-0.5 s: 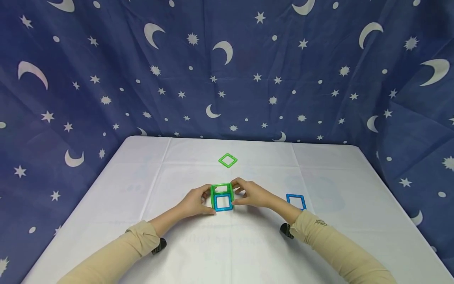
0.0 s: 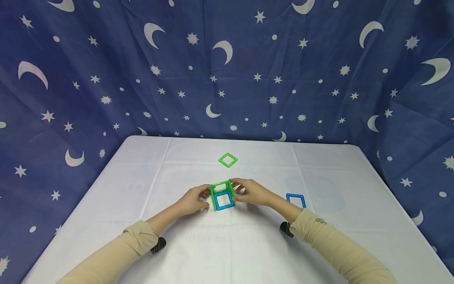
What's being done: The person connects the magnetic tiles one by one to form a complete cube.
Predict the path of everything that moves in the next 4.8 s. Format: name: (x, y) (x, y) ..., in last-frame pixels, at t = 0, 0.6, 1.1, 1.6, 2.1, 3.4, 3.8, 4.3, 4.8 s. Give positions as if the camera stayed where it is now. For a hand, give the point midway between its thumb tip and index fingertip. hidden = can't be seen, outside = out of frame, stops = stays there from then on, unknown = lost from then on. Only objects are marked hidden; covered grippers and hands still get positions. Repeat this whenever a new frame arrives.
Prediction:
green square magnetic tile: (232, 192) (228, 187) (223, 188) (221, 189) stops
right hand: (230, 189) (227, 184) (225, 184) (224, 184) (222, 185) (229, 167) (227, 163) stops

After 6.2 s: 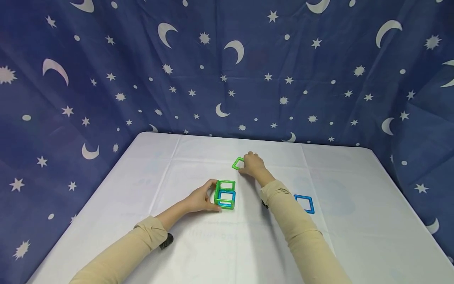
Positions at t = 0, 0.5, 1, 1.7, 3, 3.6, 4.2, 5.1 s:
green square magnetic tile: (240, 163) (243, 167) (243, 167) (246, 170) (245, 180) (241, 191) (237, 194) (238, 196)
right hand: (242, 168) (244, 169) (243, 169) (244, 172) (243, 179) (239, 190) (235, 194) (235, 197)

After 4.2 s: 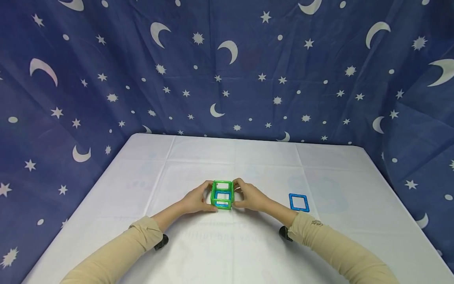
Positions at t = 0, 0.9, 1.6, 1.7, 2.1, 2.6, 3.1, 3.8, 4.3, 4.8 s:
right hand: (231, 195) (231, 197) (235, 195) (235, 195) (238, 195) (248, 197) (262, 198) (286, 197) (299, 201) (299, 202)

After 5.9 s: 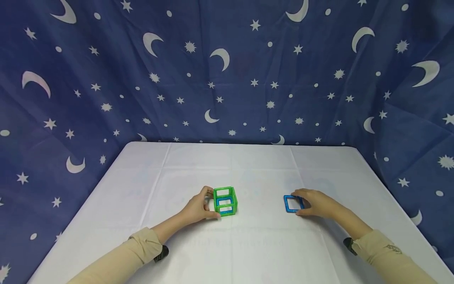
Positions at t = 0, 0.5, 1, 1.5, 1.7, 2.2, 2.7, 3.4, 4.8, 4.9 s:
green and blue magnetic tile cube: (226, 201) (225, 202) (226, 202) (228, 202) (229, 202) (232, 202) (235, 201) stops
blue square magnetic tile: (294, 204) (284, 200) (273, 198) (261, 194) (257, 194) (249, 191) (242, 194) (237, 195) stops
left hand: (217, 204) (217, 204) (218, 203) (220, 204) (220, 204) (224, 203) (227, 203) (230, 203) (230, 197) (231, 197)
right hand: (293, 204) (285, 201) (273, 199) (261, 195) (257, 194) (249, 193) (242, 195) (237, 197) (246, 195) (246, 195)

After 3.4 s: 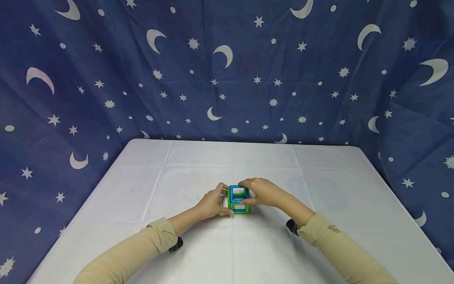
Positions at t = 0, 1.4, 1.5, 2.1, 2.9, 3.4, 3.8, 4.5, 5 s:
left hand: (231, 201) (232, 196) (232, 195) (231, 193) (232, 188) (233, 197) (232, 195) stops
right hand: (239, 195) (248, 193) (248, 194) (248, 193) (249, 207) (251, 196) (251, 197) (251, 197) (248, 191)

